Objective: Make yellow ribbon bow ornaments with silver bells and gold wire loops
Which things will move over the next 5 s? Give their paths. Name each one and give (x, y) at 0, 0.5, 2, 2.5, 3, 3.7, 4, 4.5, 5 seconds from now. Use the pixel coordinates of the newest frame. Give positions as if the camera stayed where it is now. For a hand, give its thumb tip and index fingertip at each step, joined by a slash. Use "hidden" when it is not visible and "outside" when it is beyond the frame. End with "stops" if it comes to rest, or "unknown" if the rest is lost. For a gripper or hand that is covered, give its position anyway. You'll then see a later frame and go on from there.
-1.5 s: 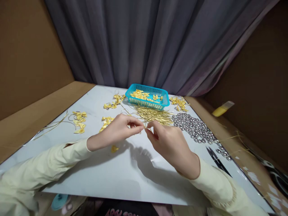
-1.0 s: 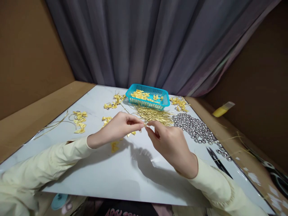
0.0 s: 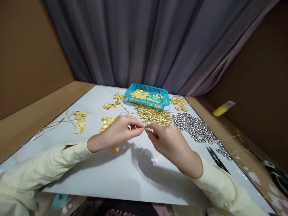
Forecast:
thin gold wire: (145, 128) (145, 128) (149, 130) (149, 131) (148, 131) (149, 133) stops
left hand: (156, 129)/(160, 130) (156, 128)/(160, 130) (162, 129)/(165, 133) (162, 130)/(164, 135) (161, 131)/(163, 134) (160, 131)/(161, 136) (159, 131)/(162, 136) (158, 131)/(160, 137) (160, 131)/(161, 135)
right hand: (163, 129)/(161, 129) (166, 130)/(164, 134) (168, 128)/(165, 129) (164, 134)/(164, 135) (166, 131)/(162, 136) (168, 132)/(164, 139) (168, 135)/(160, 133) (166, 132)/(160, 140) (172, 135)/(164, 137)

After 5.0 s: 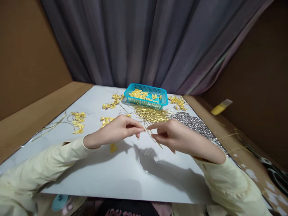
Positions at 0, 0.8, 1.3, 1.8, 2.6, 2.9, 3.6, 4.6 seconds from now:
left hand: (159, 130)/(161, 134) (158, 131)/(161, 135) (158, 131)/(161, 135) (158, 130)/(162, 135) (158, 131)/(161, 135) (159, 130)/(160, 134) (157, 128)/(158, 132) (157, 124)/(158, 129)

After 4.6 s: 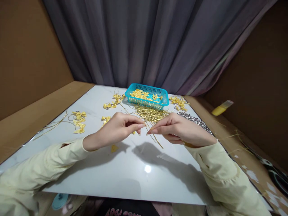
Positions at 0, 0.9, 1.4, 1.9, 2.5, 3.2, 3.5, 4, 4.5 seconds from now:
yellow ribbon bow: (114, 148) (114, 148) (114, 148) (114, 148) (114, 148) (114, 148) (115, 150) (141, 133) (155, 129)
thin gold wire: (149, 131) (149, 131) (147, 123) (151, 124) (154, 124) (151, 123) (154, 123) (159, 126) (168, 130)
left hand: (157, 124)/(158, 129) (156, 125)/(159, 130) (159, 115)/(160, 117) (160, 144)/(171, 149) (161, 150)/(162, 151) (118, 125)/(123, 129) (128, 135)/(133, 135) (162, 118)/(158, 124) (171, 120)/(168, 125)
right hand: (167, 132)/(162, 136) (165, 131)/(160, 136) (158, 123)/(143, 147) unknown

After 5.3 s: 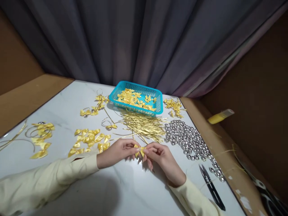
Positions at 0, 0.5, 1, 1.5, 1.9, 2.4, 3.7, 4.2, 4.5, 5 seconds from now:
left hand: (154, 148)/(154, 150) (156, 149)/(153, 158) (155, 147)/(154, 157) (154, 144)/(151, 156) (154, 144)/(150, 156) (153, 145)/(149, 157) (152, 146)/(148, 157) (153, 147)/(151, 156) (153, 147)/(148, 158) (153, 147)/(147, 159)
right hand: (158, 147)/(159, 153) (160, 150)/(162, 155) (160, 151)/(162, 154) (158, 156)/(159, 163) (158, 156)/(159, 165) (158, 157)/(158, 165) (156, 154)/(156, 164) stops

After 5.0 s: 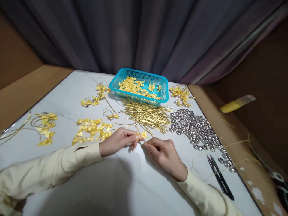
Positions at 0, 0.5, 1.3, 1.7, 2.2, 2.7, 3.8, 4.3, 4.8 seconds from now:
yellow ribbon bow: (141, 136) (142, 137) (141, 143) (142, 145) (142, 145) (141, 141) (147, 147) (144, 150) (145, 152)
thin gold wire: (144, 142) (144, 143) (142, 147) (141, 147) (140, 147) (139, 147) (138, 142) (141, 143) (145, 144)
left hand: (155, 136)/(150, 148) (156, 137)/(158, 134) (156, 143)/(156, 144) (157, 146)/(155, 149) (156, 147)/(158, 148) (155, 141)/(155, 144) (160, 153)/(157, 138) (157, 147)/(158, 154) (159, 145)/(151, 157)
right hand: (159, 143)/(161, 153) (160, 143)/(163, 151) (158, 145)/(158, 157) (160, 146)/(158, 156) (156, 146)/(156, 158) (154, 145)/(154, 156) (161, 136)/(169, 151) (159, 139)/(165, 153) (161, 137)/(169, 149)

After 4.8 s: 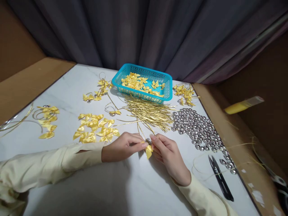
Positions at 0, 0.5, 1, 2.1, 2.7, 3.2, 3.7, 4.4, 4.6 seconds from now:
yellow ribbon bow: (148, 149) (146, 149) (148, 152) (148, 149) (148, 150) (149, 151) (147, 142) (146, 139) (145, 139)
thin gold wire: (148, 142) (146, 140) (149, 143) (162, 133) (164, 139) (162, 143) (155, 151) (152, 150) (152, 149)
left hand: (162, 143)/(153, 155) (162, 142)/(164, 154) (162, 147)/(159, 160) (162, 149)/(164, 154) (161, 149)/(163, 156) (162, 147)/(163, 157) (160, 141)/(162, 147) (159, 137)/(160, 143) (159, 135)/(159, 142)
right hand: (164, 134)/(172, 148) (161, 135)/(169, 149) (168, 131)/(177, 144) (190, 117)/(183, 122) (202, 119)/(194, 129) (193, 130)/(186, 132) (174, 149)/(173, 150) (168, 146)/(168, 152) (167, 146)/(169, 153)

